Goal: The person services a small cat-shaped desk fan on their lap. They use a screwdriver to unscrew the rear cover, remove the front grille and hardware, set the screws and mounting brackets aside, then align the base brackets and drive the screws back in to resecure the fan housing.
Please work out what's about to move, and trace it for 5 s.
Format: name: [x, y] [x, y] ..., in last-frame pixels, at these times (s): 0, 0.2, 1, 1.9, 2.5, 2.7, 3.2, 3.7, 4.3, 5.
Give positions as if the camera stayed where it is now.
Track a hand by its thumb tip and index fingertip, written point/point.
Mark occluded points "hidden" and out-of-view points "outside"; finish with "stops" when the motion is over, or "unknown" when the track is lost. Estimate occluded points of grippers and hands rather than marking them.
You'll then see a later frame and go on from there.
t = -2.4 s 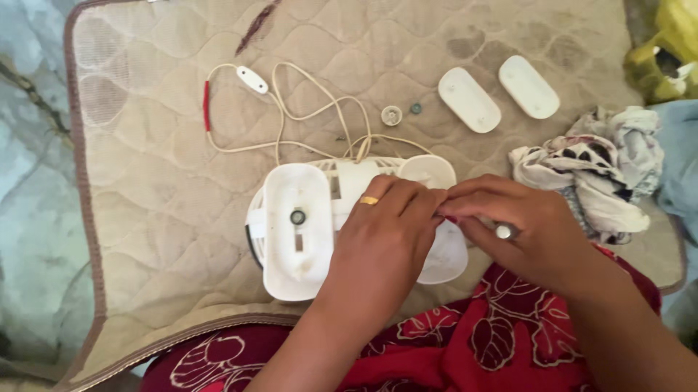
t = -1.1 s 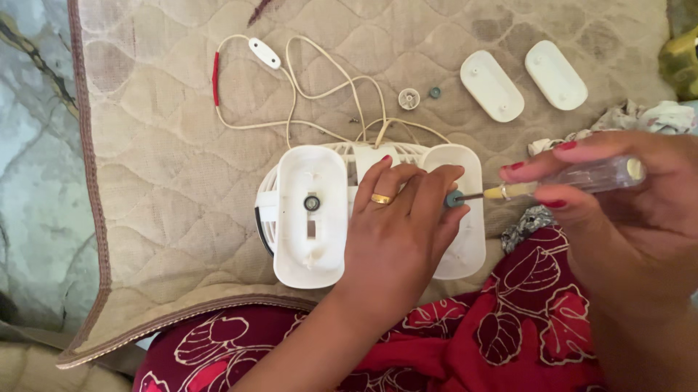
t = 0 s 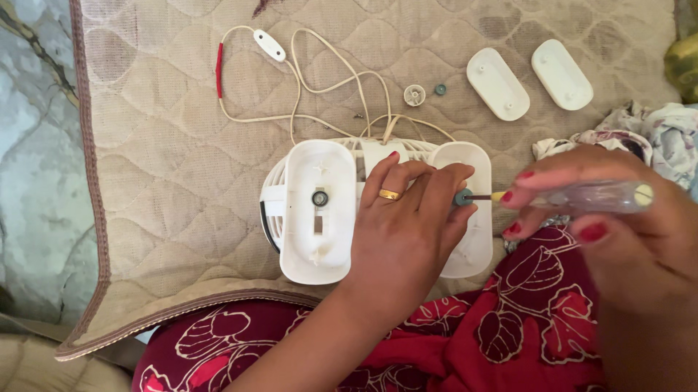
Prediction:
clear-handled screwdriver: [567, 197] [570, 196] [573, 200] [567, 193] [531, 181] [575, 177] [587, 184] [575, 198] [566, 199] [561, 221]
left hand: [470, 213]/[467, 170] [470, 214]/[467, 172] [469, 216]/[467, 170] [467, 215]/[464, 173] [467, 214]/[465, 174] [468, 214]/[464, 174] [467, 215]/[463, 172] [469, 214]/[462, 174] [466, 215]/[462, 178] [459, 218]/[456, 180]
right hand: [568, 223]/[544, 183] [552, 207]/[542, 183] [526, 212]/[573, 175] [521, 224]/[509, 181] [508, 210]/[539, 178] [515, 199]/[516, 166] [543, 199]/[557, 167] [520, 210]/[540, 179] [537, 214]/[508, 192] [497, 226]/[512, 191]

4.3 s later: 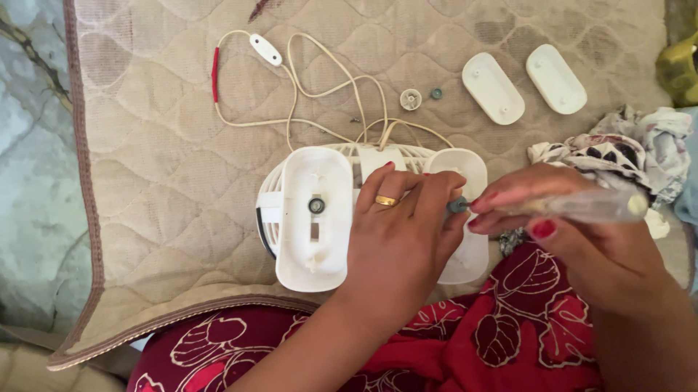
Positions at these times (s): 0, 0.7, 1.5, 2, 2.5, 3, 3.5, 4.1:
clear-handled screwdriver: [562, 205] [557, 227] [555, 214] [576, 208] [554, 202] [544, 215] [598, 195] [441, 88]
right hand: [533, 219]/[504, 198] [493, 232]/[507, 197] [481, 215]/[519, 202] [560, 221]/[542, 170] [543, 217]/[592, 145] [517, 222]/[579, 193] [536, 193]/[591, 157] [424, 99]/[431, 76]

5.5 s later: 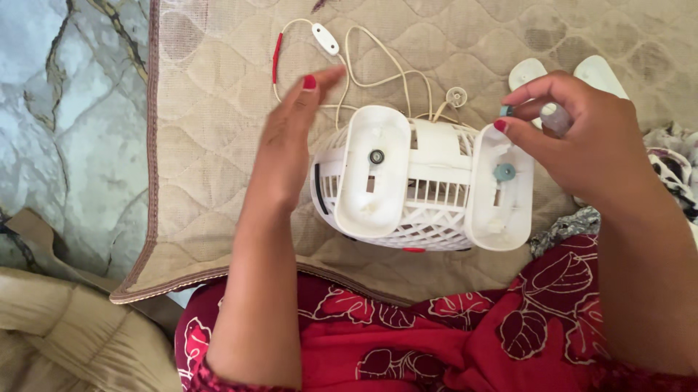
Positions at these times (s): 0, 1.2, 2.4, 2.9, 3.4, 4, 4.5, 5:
clear-handled screwdriver: [553, 118] [437, 166] [435, 183] [430, 180] [425, 187] [430, 182] [512, 133] [472, 144]
small teal screw cap: [506, 111] [380, 149] [380, 153] [379, 154] [380, 154] [376, 155] [379, 156] [379, 161]
left hand: [312, 79]/[341, 66] [364, 124]/[391, 104] [366, 122]/[393, 102] [363, 134]/[390, 102] [367, 165]/[379, 147] [385, 177]/[384, 149] [385, 178]/[384, 154] [378, 183]/[386, 156]
right hand: [505, 126]/[516, 104] [384, 166]/[392, 139] [387, 172]/[397, 153] [389, 173]/[394, 154] [390, 179]/[392, 160] [398, 176]/[389, 155] [499, 154]/[489, 119] [459, 155]/[485, 121]

